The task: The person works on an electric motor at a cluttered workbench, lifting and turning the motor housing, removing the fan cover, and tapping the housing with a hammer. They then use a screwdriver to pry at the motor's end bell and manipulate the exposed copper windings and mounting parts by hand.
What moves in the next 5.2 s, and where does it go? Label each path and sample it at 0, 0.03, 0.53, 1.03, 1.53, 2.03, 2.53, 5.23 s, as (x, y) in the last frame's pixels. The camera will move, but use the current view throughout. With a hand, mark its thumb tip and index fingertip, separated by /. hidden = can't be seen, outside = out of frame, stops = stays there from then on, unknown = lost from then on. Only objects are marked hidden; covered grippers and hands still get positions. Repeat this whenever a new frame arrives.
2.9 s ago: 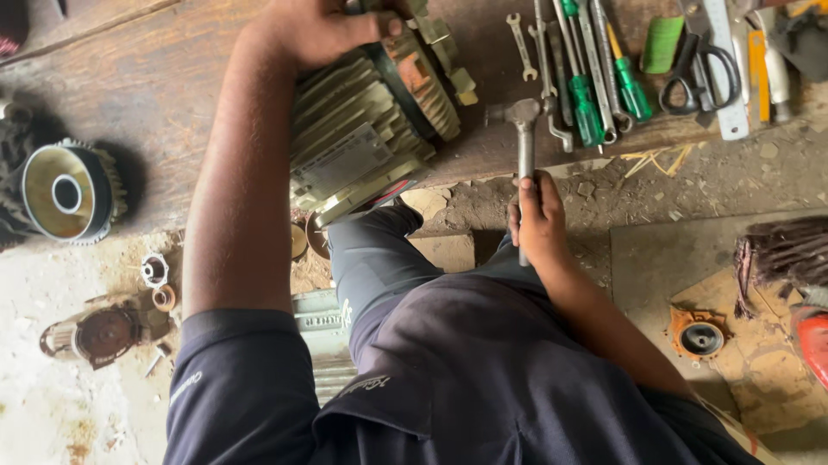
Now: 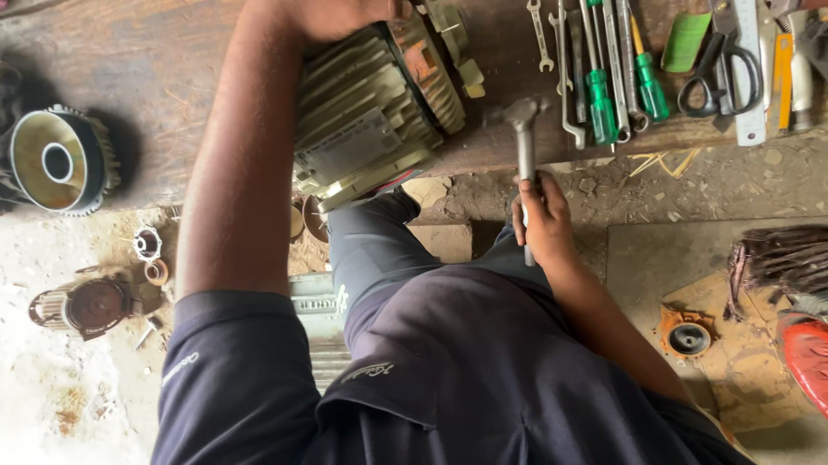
green finned electric motor: (375, 103) (375, 105) (374, 97) (388, 70) (385, 66) (361, 38) (347, 50) hidden
steel ball-peen hammer: (527, 163) (531, 162) (521, 35) (518, 16) (518, 16) (518, 16) (518, 16) (520, 57)
small steel bolt: hidden hidden hidden hidden hidden (551, 85) (465, 47) hidden
left hand: (399, 11)/(406, 12) (399, 11)/(408, 12) (402, 18)/outside (405, 12)/outside outside (386, 28)/outside (415, 104)/(384, 47) unknown
right hand: (521, 185)/(516, 179) (523, 186)/(521, 178) (516, 112)/(520, 63) (665, 16)/outside outside (560, 93)/(568, 69) (473, 53)/(472, 29) (514, 103)/(543, 43)

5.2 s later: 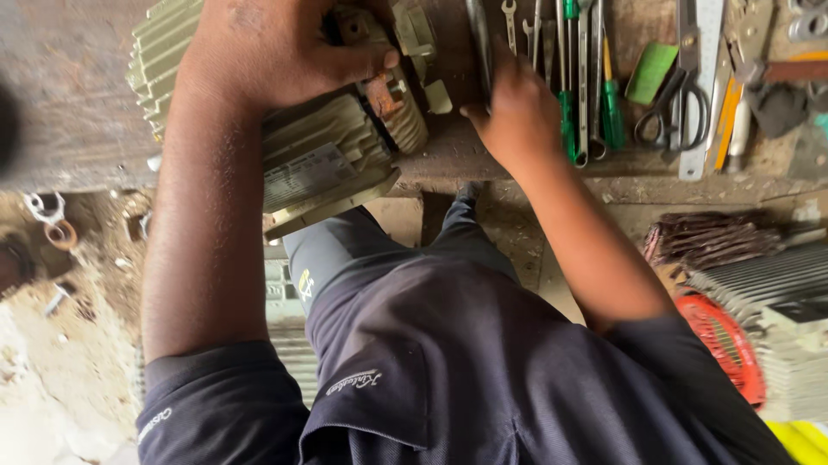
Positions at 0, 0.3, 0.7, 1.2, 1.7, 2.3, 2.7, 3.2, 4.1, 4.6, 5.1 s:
green finned electric motor: hidden hidden hidden (311, 105) (312, 104) (312, 108) (308, 107) (303, 73) (271, 73) (282, 71) (287, 77)
steel ball-peen hammer: (481, 52) (527, 99) (495, 187) (466, 181) (463, 181) (484, 180) (466, 181) (560, 56) outside outside (458, 18)
right hand: (472, 105)/(507, 49) (525, 118)/(518, 90) (499, 208)/(486, 208) (468, 204)/(458, 202) (466, 205)/(456, 205) (478, 203)/(466, 200) (464, 206)/(457, 205) (558, 109)/(545, 86) (446, 18)/outside (522, 30)/outside (475, 70)/(478, 39)

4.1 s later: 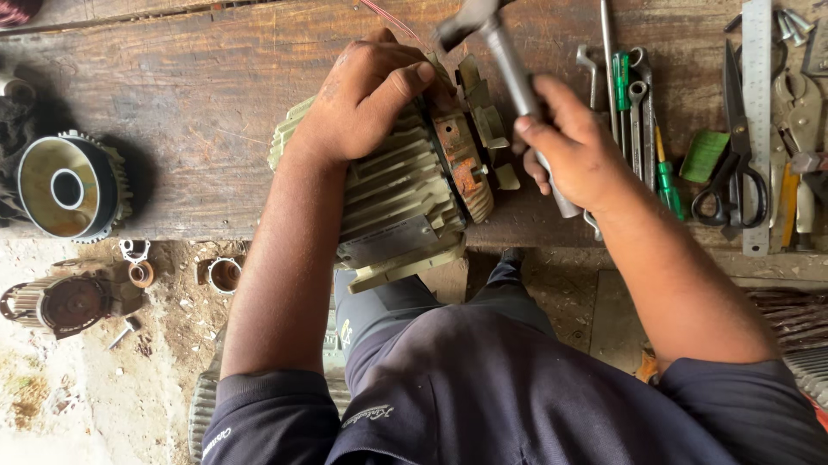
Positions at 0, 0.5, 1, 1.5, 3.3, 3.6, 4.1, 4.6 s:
green finned electric motor: (386, 174) (392, 171) (396, 177) (399, 178) hidden (397, 182) (399, 187) (395, 189)
steel ball-peen hammer: (517, 90) (606, 87) (528, 121) (510, 111) stops
left hand: (425, 73)/(442, 92) (428, 75)/(441, 89) (437, 108)/(442, 80) (379, 159)/(350, 132) unknown
right hand: (522, 127)/(519, 84) (587, 132)/(602, 82) (541, 161)/(545, 138) (500, 173)/(504, 158) (474, 190)/(495, 153) (472, 189)/(492, 152) (496, 177)/(503, 158) (494, 158)/(501, 166)

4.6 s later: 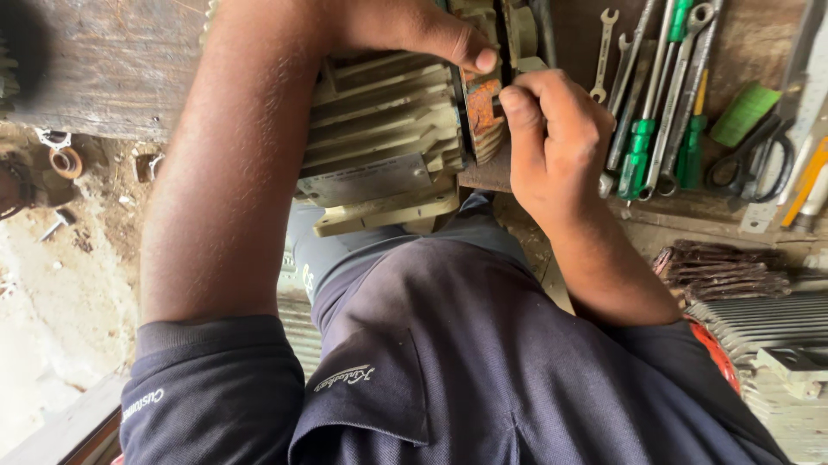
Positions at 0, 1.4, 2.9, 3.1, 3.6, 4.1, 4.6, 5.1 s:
green finned electric motor: (382, 110) hidden (358, 118) (357, 119) (353, 115) (341, 55) (348, 32) (348, 39)
small steel bolt: (498, 102) hidden (502, 79) (500, 76) (501, 77) (508, 94) (543, 123) (548, 108)
right hand: (513, 87)/(518, 99) (510, 86)/(511, 86) (511, 89)/(513, 79) (512, 72)/(514, 71) (512, 77)/(516, 76) (518, 97)/(520, 81) (540, 128)/(550, 110) (555, 116)/(559, 102)

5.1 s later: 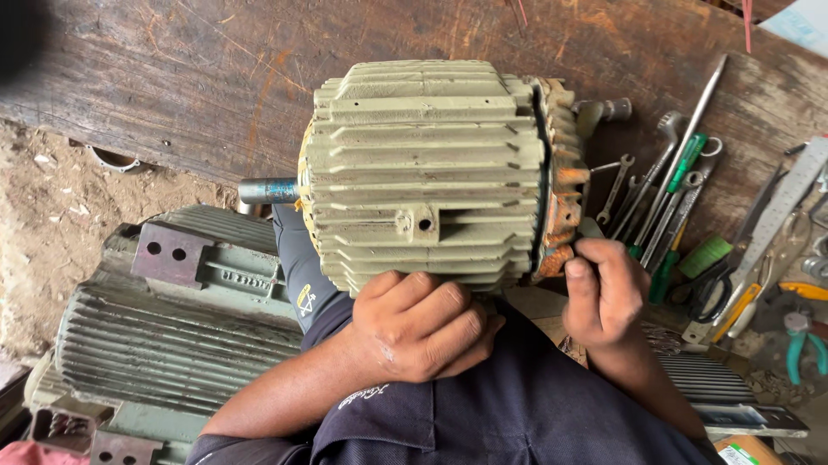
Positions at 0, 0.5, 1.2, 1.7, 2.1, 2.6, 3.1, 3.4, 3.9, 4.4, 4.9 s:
green finned electric motor: (433, 178) (433, 187) (444, 195) (454, 204) (455, 210) (446, 201) (436, 207) (439, 204) (450, 202) (454, 235) (454, 235)
small steel bolt: (574, 252) (569, 245) (561, 249) (570, 232) (574, 234) (567, 239) hidden hidden hidden hidden hidden
left hand: (485, 316)/(477, 312) (487, 312)/(467, 315) (478, 290)/(455, 298) (487, 277)/(459, 289) (492, 269)/(462, 283) (489, 281)/(455, 300) (483, 302)/(465, 304) (476, 287)/(454, 293) (459, 282)/(435, 275) (475, 281)/(440, 265) (461, 277)/(427, 264)
right hand: (579, 260)/(582, 247) (569, 251)/(572, 239) (567, 248)/(575, 239) (574, 237)/(578, 229) (579, 235)/(583, 228) (568, 240)/(578, 232) (605, 237)/(609, 235) (788, 205)/(815, 199) (796, 165)/(814, 159) (819, 176)/outside (640, 262)/(654, 262)

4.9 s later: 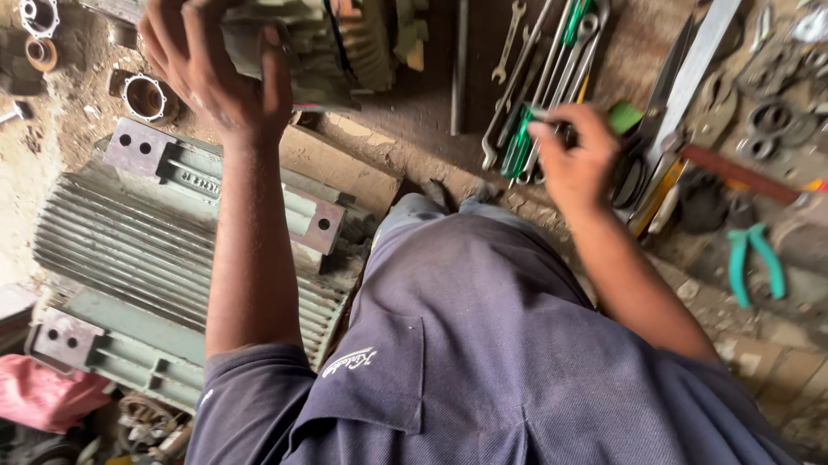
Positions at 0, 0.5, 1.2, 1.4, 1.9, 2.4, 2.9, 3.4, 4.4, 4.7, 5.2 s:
green finned electric motor: (291, 39) (286, 30) (274, 89) (274, 89) (274, 89) (274, 89) (321, 117) (293, 113) (293, 96) stops
small steel bolt: (540, 114) (387, 98) hidden hidden hidden hidden hidden hidden hidden hidden hidden
left hand: (273, 34)/(227, 2) (251, 45)/(207, 14) (356, 137)/(358, 138) (395, 103)/(403, 106) (387, 94)/(394, 105) (379, 101)/(394, 96) (345, 107)/(339, 95) (361, 119)/(342, 97) (370, 116)/(349, 92) stops
right hand: (538, 126)/(550, 122) (392, 103)/(398, 91) (400, 95)/(407, 90) (410, 80)/(412, 71) (413, 60)/(417, 59) (411, 59)/(408, 51) unknown

